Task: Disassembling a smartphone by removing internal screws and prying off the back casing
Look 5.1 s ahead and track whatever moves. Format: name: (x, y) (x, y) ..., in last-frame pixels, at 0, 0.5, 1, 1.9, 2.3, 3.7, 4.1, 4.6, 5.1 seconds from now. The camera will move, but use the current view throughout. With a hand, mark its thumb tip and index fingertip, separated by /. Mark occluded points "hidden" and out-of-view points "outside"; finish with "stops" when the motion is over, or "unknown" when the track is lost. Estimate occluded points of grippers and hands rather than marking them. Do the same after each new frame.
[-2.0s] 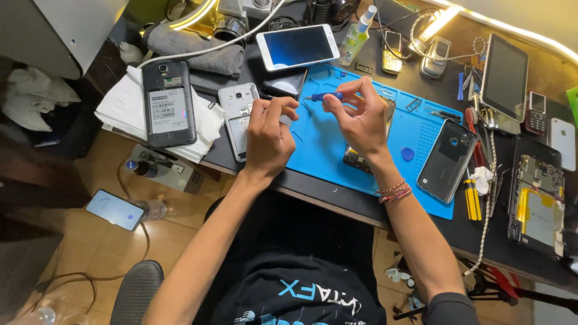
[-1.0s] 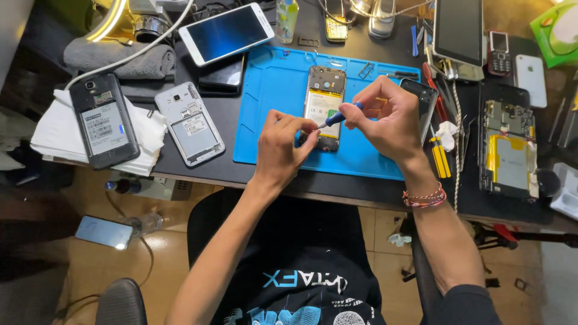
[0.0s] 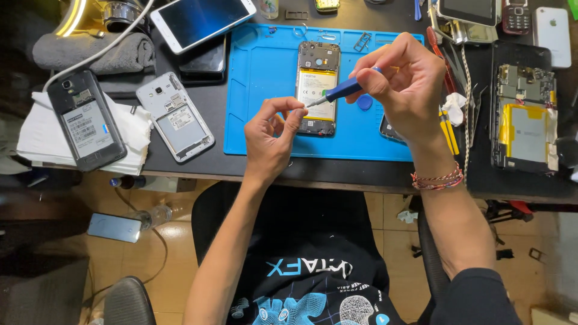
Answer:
small blue screwdriver: (343, 89) (341, 91) (340, 92) (343, 109) (329, 116) (340, 108) stops
left hand: (301, 111)/(302, 109) (302, 112)/(303, 110) (302, 111)/(303, 110) (286, 108)/(284, 98) (286, 108)/(282, 98) (285, 133)/(302, 120) (286, 134)/(302, 121) (287, 136)/(303, 121) (318, 133)/(315, 127)
right hand: (363, 73)/(378, 72) (360, 77)/(375, 74) (354, 81)/(373, 78) (333, 102)/(357, 94) (316, 113)/(341, 104) (340, 93)/(348, 91) (342, 93)/(351, 93) stops

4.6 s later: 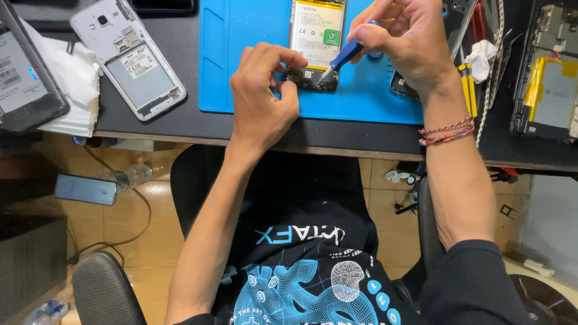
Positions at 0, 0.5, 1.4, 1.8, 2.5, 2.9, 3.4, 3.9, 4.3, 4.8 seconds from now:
small blue screwdriver: (348, 52) (350, 52) (366, 42) (369, 42) (352, 55) (351, 57) (351, 62) (341, 72) stops
left hand: (280, 88)/(301, 68) (318, 84)/(316, 77) (321, 85)/(317, 77) (319, 88)/(317, 75) (314, 89)/(313, 73) (312, 91)/(309, 68) (311, 94)/(303, 64) (255, 81)/(250, 58) stops
right hand: (355, 31)/(363, 31) (357, 29)/(366, 31) (380, 19)/(390, 18) (383, 20)/(397, 3) (355, 41)/(367, 34) (356, 41)/(369, 35) (348, 58)/(375, 44) (326, 74)/(357, 64) stops

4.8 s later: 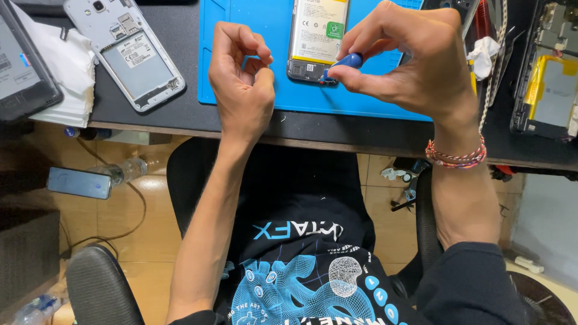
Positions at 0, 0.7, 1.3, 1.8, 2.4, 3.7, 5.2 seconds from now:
small blue screwdriver: (342, 66) (344, 60) (343, 60) (343, 60) (346, 58) (347, 56) (350, 54)
left hand: (258, 76)/(255, 49) (262, 75)/(259, 53) (273, 85)/(288, 68) (297, 82)/(320, 83) (295, 79)/(314, 83) (297, 90)/(327, 75) (295, 98)/(317, 77)
right hand: (327, 68)/(360, 57) (331, 61)/(361, 49) (330, 62)/(357, 48) (330, 62)/(357, 48) (337, 55)/(355, 41) (332, 53)/(355, 40) (341, 48)/(362, 35)

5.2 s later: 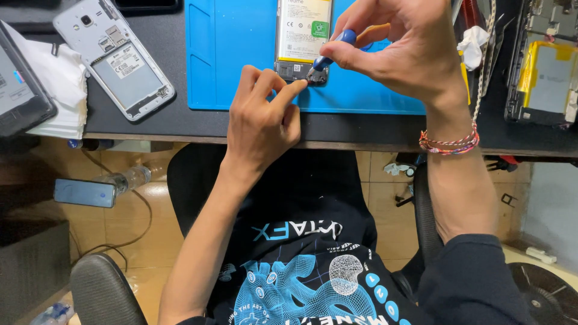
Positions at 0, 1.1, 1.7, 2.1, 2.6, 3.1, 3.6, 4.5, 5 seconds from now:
small blue screwdriver: (331, 53) (332, 53) (331, 54) (320, 62) (309, 50) (318, 53) (317, 51) (311, 58) (316, 51)
left hand: (282, 100)/(302, 78) (279, 94)/(306, 81) (277, 94)/(302, 79) (263, 96)/(281, 78) (299, 66)/(295, 67) (323, 70)/(312, 67) (321, 75)/(307, 15) (300, 79)/outside (300, 73)/(324, 7)
right hand: (322, 48)/(342, 34) (326, 42)/(344, 30) (323, 50)/(342, 33) (300, 68)/(330, 51) (302, 64)/(304, 27) (293, 71)/(328, 48) (297, 68)/(323, 41) (323, 47)/(301, 45) (308, 57)/(300, 41)

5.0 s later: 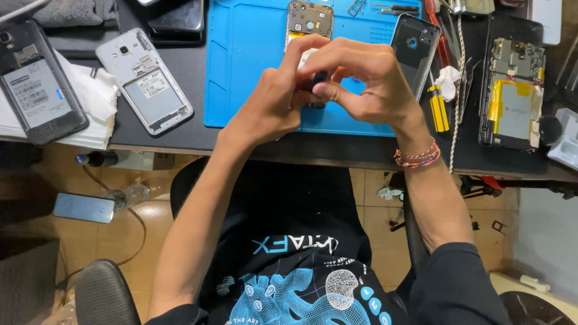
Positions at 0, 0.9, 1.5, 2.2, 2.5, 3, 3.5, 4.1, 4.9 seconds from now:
small blue screwdriver: (318, 80) (314, 89) (253, 51) (228, 8) (230, 1) (285, 24) (355, 86) (354, 94) (361, 78)
left hand: (304, 98)/(325, 47) (288, 108)/(320, 62) (237, 60)/(209, 14) (197, 52)/(190, 14) (195, 48)/(198, 17) (226, 44)/(227, 16) (299, 88)/(312, 56) (319, 76)/(317, 76) (297, 64)/(304, 55)
right hand: (311, 84)/(305, 71) (293, 99)/(323, 86) (258, 55)/(272, 40) (240, 15)/(250, 4) (243, 9)/outside (296, 26)/(305, 12) (370, 83)/(379, 77) (369, 95)/(378, 86) (375, 82)/(386, 81)

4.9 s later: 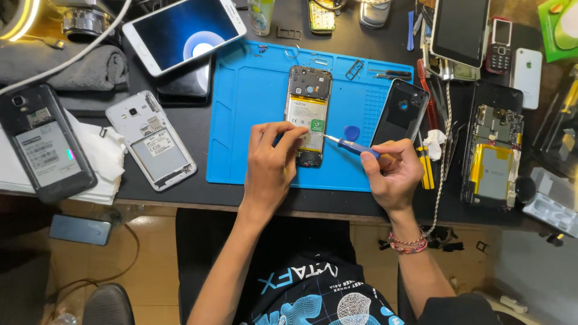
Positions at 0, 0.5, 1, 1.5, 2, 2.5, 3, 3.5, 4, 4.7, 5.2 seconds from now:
small blue screwdriver: (355, 147) (352, 151) (351, 159) (351, 151) (351, 152) (348, 157) (349, 156) (350, 156) (350, 157) (349, 156) (358, 149)
left hand: (297, 139)/(304, 133) (307, 150)/(309, 142) (314, 153)/(314, 152) (285, 144)/(300, 137) (277, 150)/(299, 139) (311, 152)/(312, 149) (310, 149)/(313, 147) (312, 152)/(316, 151) (311, 153)/(317, 150) (311, 153)/(315, 152) (296, 148)/(305, 141)
right hand: (368, 153)/(378, 151) (365, 155)/(374, 153) (362, 164)/(372, 158) (364, 159)/(374, 153) (361, 159)/(372, 153) (358, 165)/(367, 155) (360, 163)/(370, 155) (363, 163)/(371, 155) (363, 163)/(371, 156) (361, 163)/(370, 155) (372, 157)/(379, 149)

